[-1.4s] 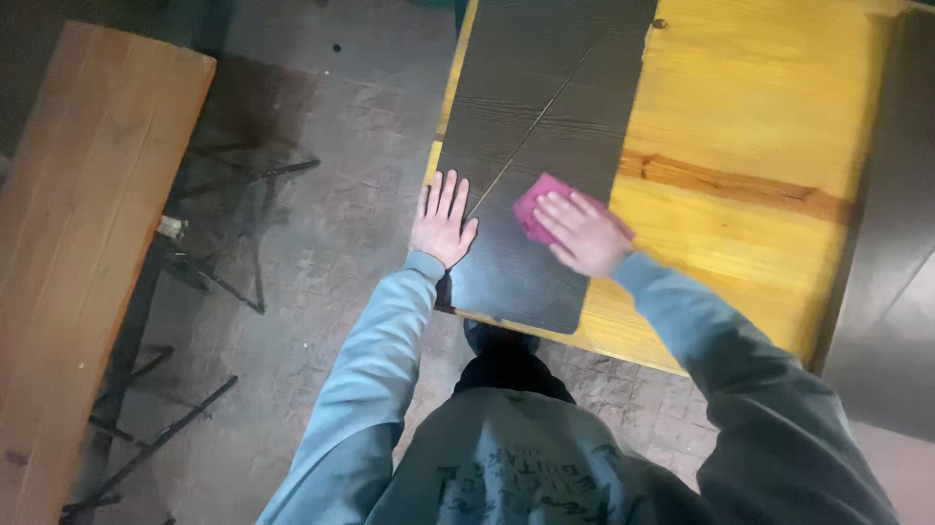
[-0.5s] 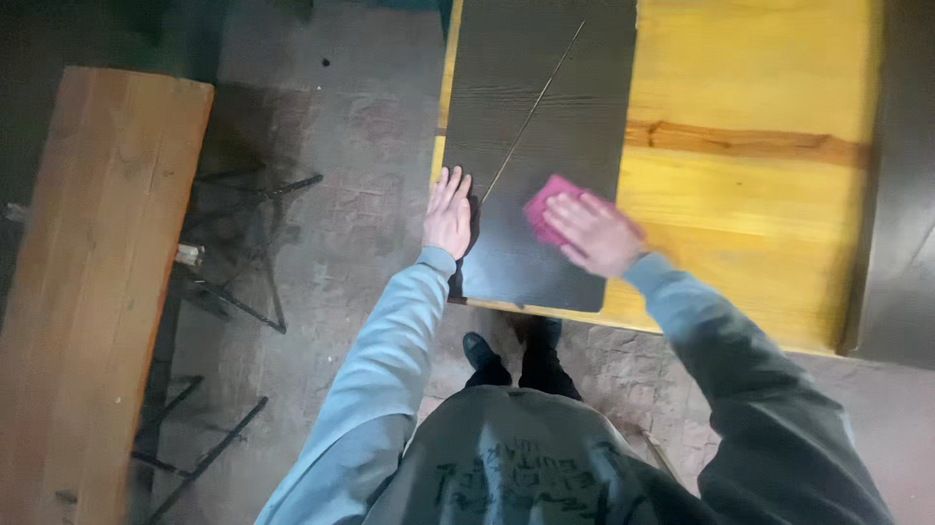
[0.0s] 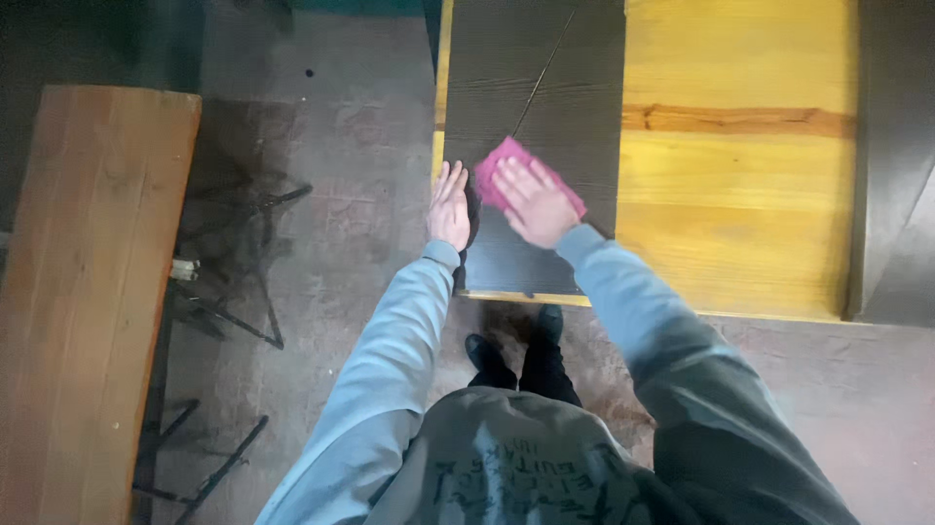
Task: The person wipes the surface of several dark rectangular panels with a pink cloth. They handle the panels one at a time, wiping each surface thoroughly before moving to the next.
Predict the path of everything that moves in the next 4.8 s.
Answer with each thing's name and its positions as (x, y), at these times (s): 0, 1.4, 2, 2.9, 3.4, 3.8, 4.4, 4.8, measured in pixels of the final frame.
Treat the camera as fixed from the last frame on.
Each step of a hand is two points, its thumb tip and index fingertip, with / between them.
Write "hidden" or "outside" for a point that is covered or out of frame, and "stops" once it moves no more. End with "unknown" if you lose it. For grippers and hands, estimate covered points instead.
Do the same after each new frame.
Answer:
pink cloth: (511, 175) (563, 231) (486, 260) (474, 280) (534, 253) (588, 167) (883, 94) outside
dark triangular wood panel: (494, 61) (495, 51) (496, 39) (499, 51) (499, 45) stops
left hand: (460, 190)/(468, 169) (453, 208)/(465, 190) (447, 226)/(458, 203) (449, 225)/(460, 202) (460, 223)/(463, 200) (583, 180)/(576, 152) (734, 71)/(724, 59) (841, 36)/(795, 36)
right hand: (503, 213)/(489, 175) (562, 260)/(544, 223) (492, 283)/(471, 250) (491, 292)/(460, 272) (556, 258)/(530, 240) (602, 189)/(571, 152) (934, 96)/(920, 45) (799, 101)/(804, 85)

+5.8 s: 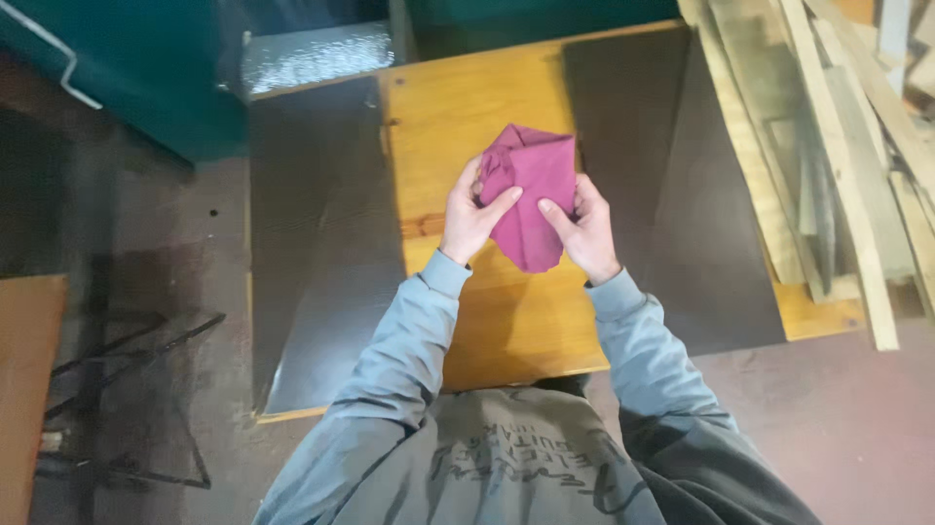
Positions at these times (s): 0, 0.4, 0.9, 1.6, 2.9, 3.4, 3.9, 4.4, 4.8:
pink cloth: (529, 195) (731, 182) (879, 201) (877, 198) (865, 208) stops
left hand: (524, 188)/(501, 148) (735, 174)/(719, 132) (865, 191)/(860, 149) (823, 183)/(825, 161) (481, 209)/(495, 219) (474, 207)/(488, 216) (463, 215)/(478, 220) (379, 247)/(392, 247) (267, 243)/(278, 244)
right hand: (540, 198)/(549, 182) (756, 184)/(764, 176) (918, 196)/(924, 192) (901, 194)/(914, 189) (624, 195)/(605, 207) (630, 192)/(610, 204) (618, 182)/(601, 195) (528, 189)/(516, 203) (408, 199)/(399, 212)

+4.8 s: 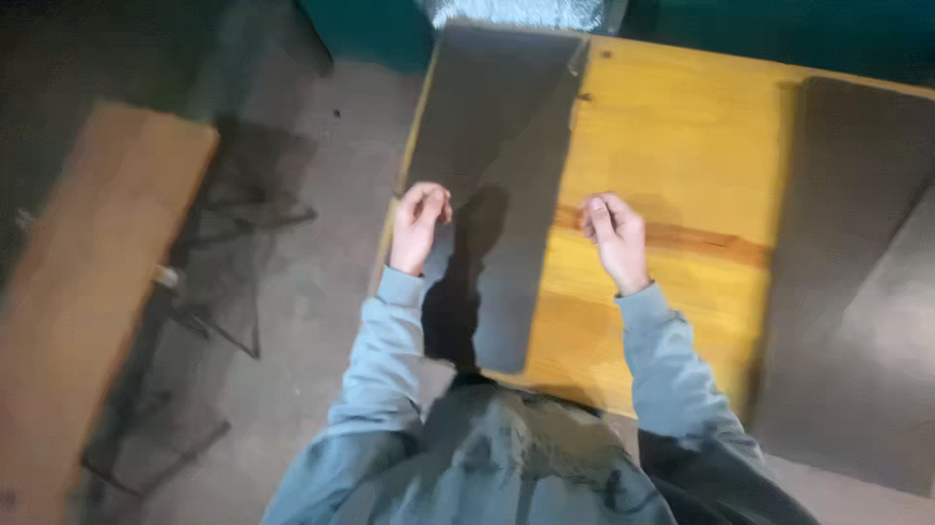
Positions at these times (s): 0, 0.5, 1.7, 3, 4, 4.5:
dark triangular wood panel: (467, 124) (467, 124) (477, 103) (638, 129) (703, 146) (699, 146)
left hand: (440, 191)/(449, 196) (437, 199)/(399, 165) (464, 205)/(437, 139) (647, 255)/(606, 169) (695, 263)/(675, 197) (692, 262)/(676, 198)
right hand: (595, 199)/(579, 208) (528, 180)/(518, 189) (499, 157)/(502, 159) (680, 171)/(679, 153) (713, 190)/(712, 189) (706, 205)/(709, 220)

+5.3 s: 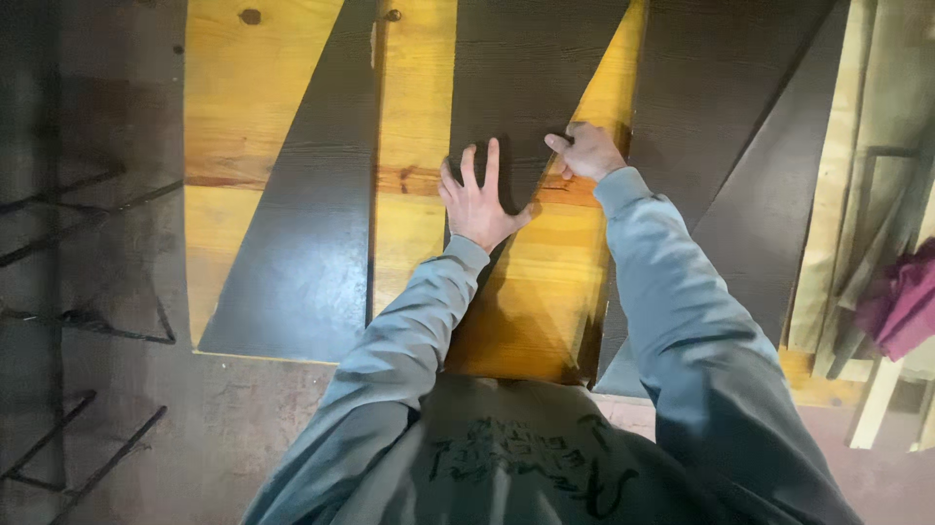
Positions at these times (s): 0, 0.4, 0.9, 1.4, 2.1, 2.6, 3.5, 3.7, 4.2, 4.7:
dark triangular wood panel: (523, 70) (527, 66) (512, 88) stops
dark triangular wood panel: (310, 233) (310, 233) (310, 233) (310, 233) (322, 232) (298, 231) (370, 263) (442, 278) (561, 302) (570, 290)
left hand: (527, 209)/(494, 139) (519, 195)/(471, 142) (386, 220)/(341, 187) (307, 224)/(261, 194) (316, 205)/(271, 160) (295, 190)/(253, 150) (345, 193)/(311, 141) (414, 210)/(387, 158) (539, 232)/(526, 189) (550, 227)/(541, 187)
right hand: (548, 140)/(561, 143) (549, 145)/(561, 147) (494, 138)/(500, 149) (379, 155)/(402, 147) (338, 145)/(388, 146) (313, 148)/(341, 126) (424, 144)/(450, 115) (502, 160)/(524, 134) (638, 192)/(645, 171) (640, 192)/(648, 177)

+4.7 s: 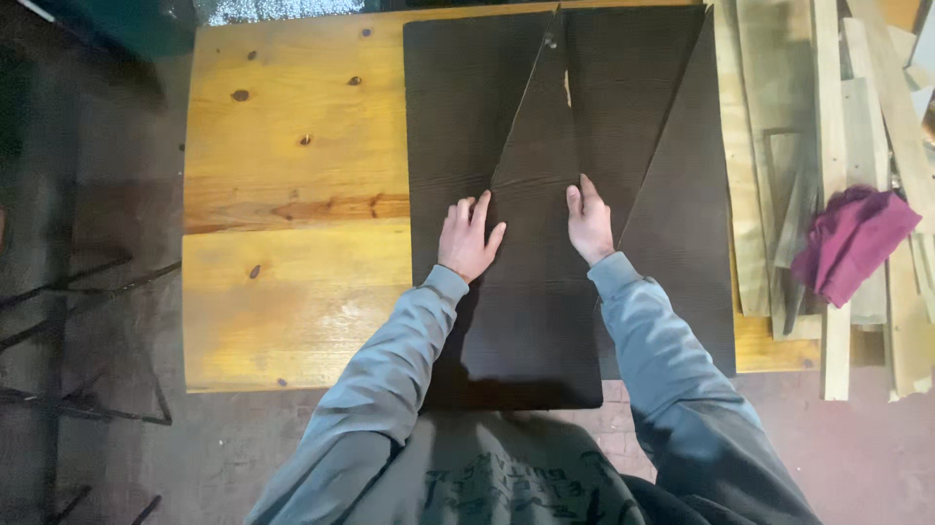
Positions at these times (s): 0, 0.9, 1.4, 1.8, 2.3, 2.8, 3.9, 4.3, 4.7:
dark triangular wood panel: (529, 277) (522, 272) (509, 262) (503, 265) (503, 266) (503, 265) (512, 268) stops
left hand: (503, 225)/(489, 190) (502, 231)/(492, 195) (491, 229)/(485, 195) (489, 229)/(482, 194) (486, 234)/(482, 196) (496, 236)/(487, 195) (493, 235)/(488, 198) (495, 234)/(490, 197) (514, 229)/(508, 194)
right hand: (574, 184)/(582, 174) (568, 193)/(577, 184) (542, 217)/(567, 190) (515, 220)/(564, 192) (485, 211)/(504, 177) (491, 205)/(511, 169) (519, 200)/(557, 165) (522, 198)/(559, 166) (525, 228)/(544, 194)

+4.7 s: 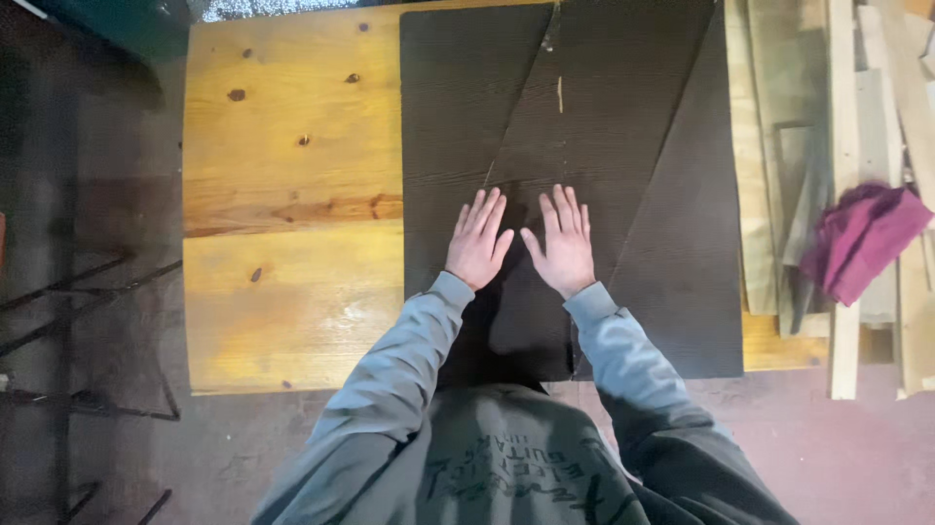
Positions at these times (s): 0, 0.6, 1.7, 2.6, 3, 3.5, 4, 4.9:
pink cloth: (863, 241) (863, 241) (869, 237) (807, 191) (584, 148) (458, 108) (480, 61) (453, 50)
left hand: (512, 232)/(505, 195) (562, 234)/(569, 204) (841, 239)/(806, 211) (784, 229)/(785, 154) (590, 196)/(567, 124) (463, 175)/(452, 111) (429, 111)/(410, 71) (430, 113)/(405, 82)
right hand: (523, 231)/(542, 195) (582, 250)/(598, 217) (862, 295)/(883, 273) (783, 218)/(855, 156) (558, 174)/(601, 101) (457, 129)/(459, 75) (480, 94)/(475, 44) (447, 87)/(439, 47)

